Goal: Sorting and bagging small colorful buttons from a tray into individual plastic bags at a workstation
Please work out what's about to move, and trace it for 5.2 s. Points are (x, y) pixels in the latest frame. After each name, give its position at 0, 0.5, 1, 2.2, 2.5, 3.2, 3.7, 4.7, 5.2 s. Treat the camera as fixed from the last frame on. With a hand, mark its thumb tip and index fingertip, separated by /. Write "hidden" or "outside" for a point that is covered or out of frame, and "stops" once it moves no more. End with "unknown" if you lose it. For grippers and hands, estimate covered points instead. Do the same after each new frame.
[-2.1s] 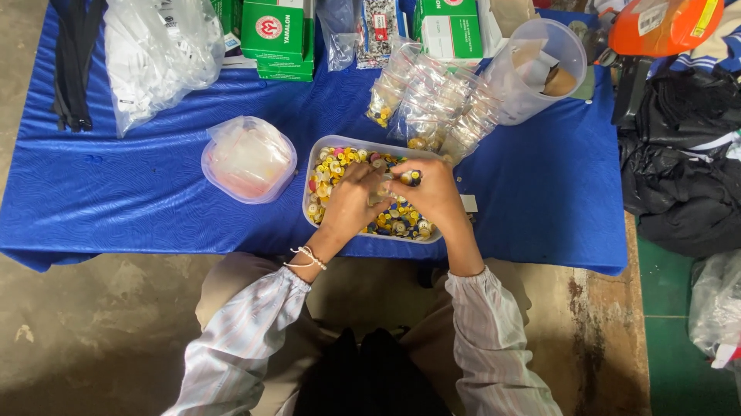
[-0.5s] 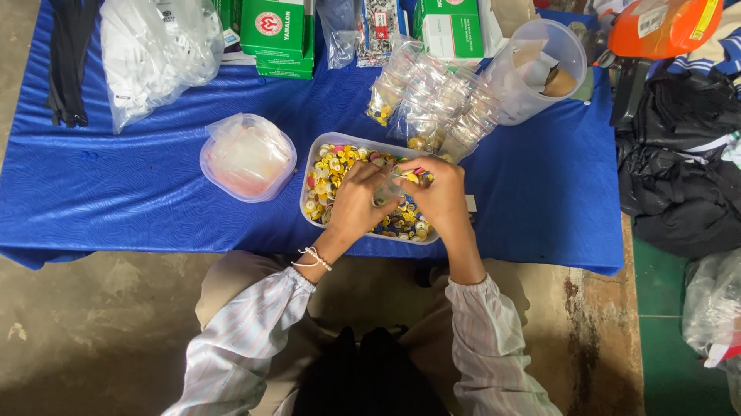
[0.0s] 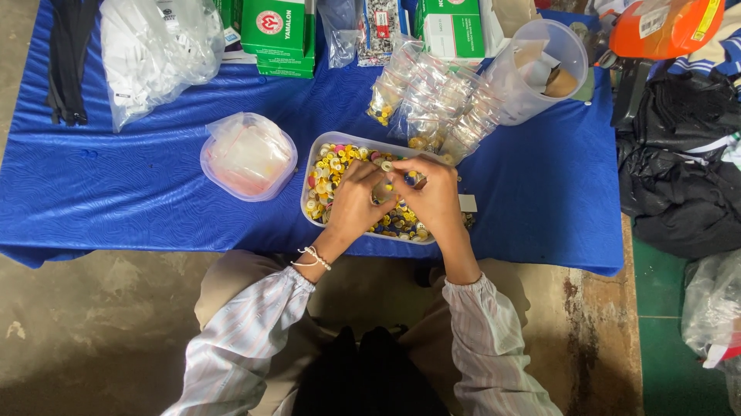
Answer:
small clear plastic bag: (383, 188) (366, 164) (367, 161) (389, 184) (370, 168) (390, 190) (387, 184) (457, 144) (388, 59)
left hand: (396, 193)/(387, 175) (382, 170)/(368, 151) (379, 172)/(365, 139) (395, 193)/(387, 152) (385, 172)/(367, 135) (399, 194)/(397, 168) (396, 187)/(391, 152) (348, 185)/(334, 163) (345, 208)/(338, 181)
right hand: (394, 171)/(391, 160) (401, 190)/(402, 187) (369, 212)/(370, 202) (416, 177)/(399, 162) (399, 201)/(396, 200) (408, 184)/(404, 166) (401, 174)/(398, 165) (458, 122)/(449, 118) (407, 62)/(411, 54)

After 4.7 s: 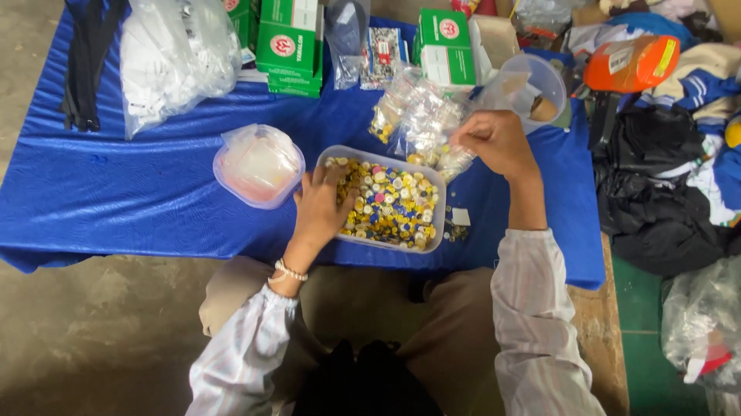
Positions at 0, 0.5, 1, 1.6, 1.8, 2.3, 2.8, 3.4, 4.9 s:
small clear plastic bag: (456, 157) (396, 82) (384, 119) (380, 129) stops
small clear plastic bag: hidden hidden hidden hidden (260, 163) (337, 156) (399, 192) (391, 194) (355, 166)
left hand: (356, 193)/(342, 173) (352, 215)/(345, 190) (350, 214)/(347, 194) (241, 143)/(223, 127) (251, 160)/(233, 147) (317, 160)/(324, 156) (399, 194)/(405, 190) (389, 194)/(393, 191) (361, 182)/(356, 156)
right hand: (457, 138)/(449, 135) (413, 85)/(416, 78) (391, 114)/(387, 112) (389, 125)/(391, 114) (393, 131)/(396, 123) (392, 199)/(388, 190) (398, 183)/(391, 180) (393, 191)/(385, 180) (380, 218)/(389, 216)

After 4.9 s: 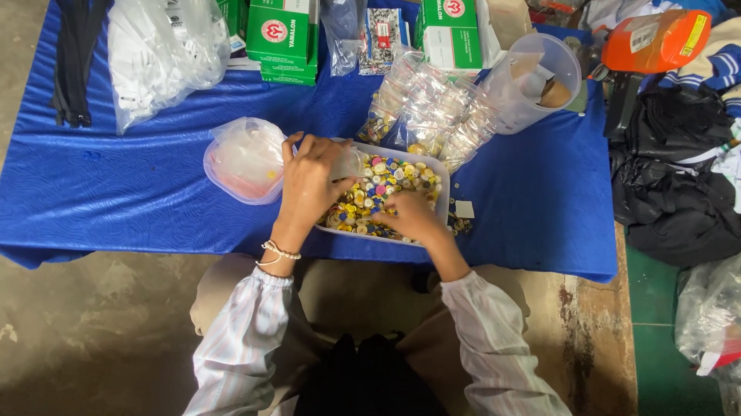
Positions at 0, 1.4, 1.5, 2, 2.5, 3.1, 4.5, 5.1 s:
small clear plastic bag: (345, 163) (373, 181) (368, 178) (364, 171) (380, 189) (367, 174) (389, 189) (379, 183)
left hand: (352, 179)/(346, 153) (377, 194)/(376, 165) (373, 188)/(371, 159) (369, 184)/(366, 149) (389, 201)/(386, 171) (377, 181)/(365, 142) (395, 199)/(388, 153) (388, 191)/(375, 144)
right hand: (375, 215)/(385, 213) (411, 172)/(404, 160) (404, 189)/(402, 183) (374, 222)/(371, 216) (391, 182)/(391, 163) (374, 203)/(377, 192) (402, 181)/(388, 170) (377, 226)/(380, 213)

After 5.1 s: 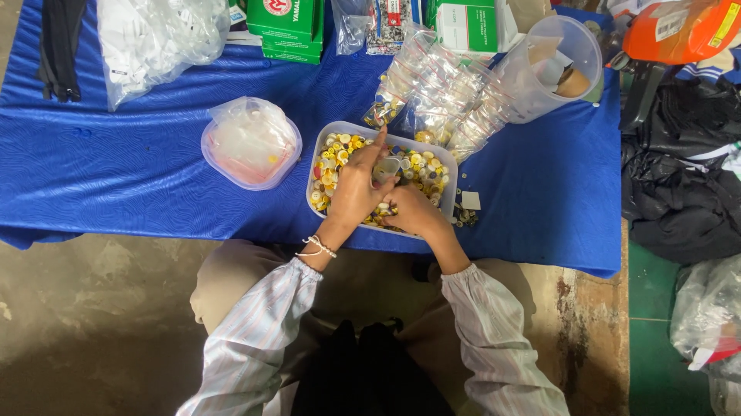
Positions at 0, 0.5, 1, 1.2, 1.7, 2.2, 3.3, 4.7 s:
small clear plastic bag: (386, 170) (400, 174) (398, 173) (396, 174) (386, 180) (440, 143) (382, 41) (386, 48)
left hand: (395, 178)/(384, 128) (402, 188)/(405, 138) (402, 185)/(403, 133) (401, 188)/(401, 132) (404, 200)/(403, 166) (369, 190)/(356, 155) (206, 99)/(212, 98) (381, 165)/(387, 170)
right hand: (382, 214)/(384, 200) (412, 176)/(415, 163) (408, 172)/(404, 155) (409, 169)/(401, 157) (400, 177)/(391, 170) (451, 138)/(442, 140) (394, 44)/(397, 32) (408, 161)/(397, 158)

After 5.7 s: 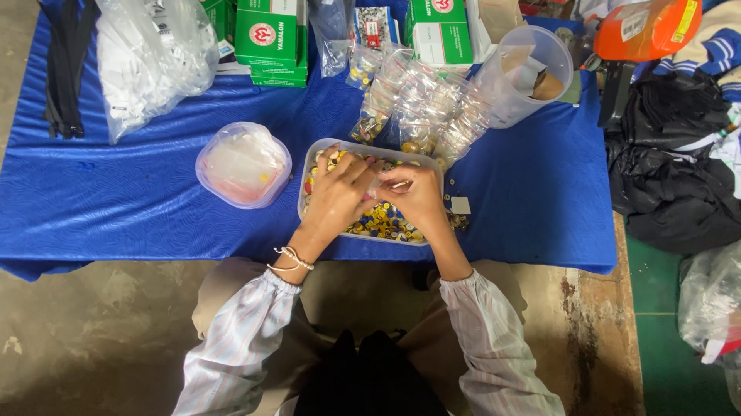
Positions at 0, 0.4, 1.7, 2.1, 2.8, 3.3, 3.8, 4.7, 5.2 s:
small clear plastic bag: (375, 185) (338, 158) (372, 177) (356, 161) (374, 178) (372, 180) (353, 159) (379, 184) (368, 172)
left hand: (383, 196)/(375, 173) (352, 173)/(340, 140) (381, 190)/(375, 157) (373, 175)/(351, 134) (383, 192)/(378, 153) (388, 194)/(378, 147) (376, 171)/(336, 119) (388, 196)/(386, 155) (385, 188)/(366, 137)
right hand: (373, 185)/(378, 171) (344, 214)/(357, 205) (391, 172)/(390, 156) (355, 212)/(366, 209) (394, 185)/(393, 165) (387, 171)/(385, 160) (339, 223)/(344, 198) (385, 178)/(388, 160) (386, 200)/(379, 192)

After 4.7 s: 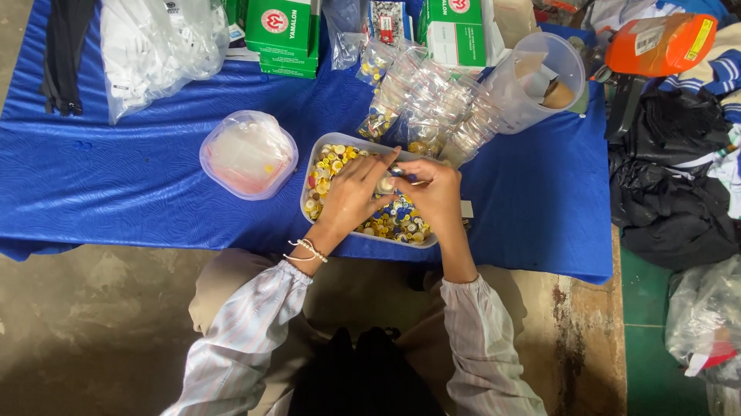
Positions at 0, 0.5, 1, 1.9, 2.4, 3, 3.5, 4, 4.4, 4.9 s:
small clear plastic bag: (387, 183) (377, 170) (370, 170) (387, 183) (386, 181) (387, 193) (419, 116) (356, 82) (361, 73) (357, 68)
small clear plastic bag: hidden hidden hidden hidden hidden hidden hidden hidden (252, 147) (282, 127)
left hand: (395, 195)/(397, 154) (394, 187)/(379, 134) (385, 185)/(373, 134) (391, 188)/(396, 150) (394, 187)/(393, 149) (401, 213)/(385, 193) (283, 156)/(283, 128) (199, 141)/(194, 128) (248, 168)/(233, 155) (272, 145)/(268, 151)
right hand: (393, 177)/(397, 159) (391, 199)/(385, 190) (371, 216)/(368, 205) (403, 182)/(395, 174) (401, 176)/(401, 168) (393, 198)/(391, 179) (430, 98)/(423, 86) (367, 69)/(357, 68) (367, 63)/(369, 54) (357, 177)/(348, 166)

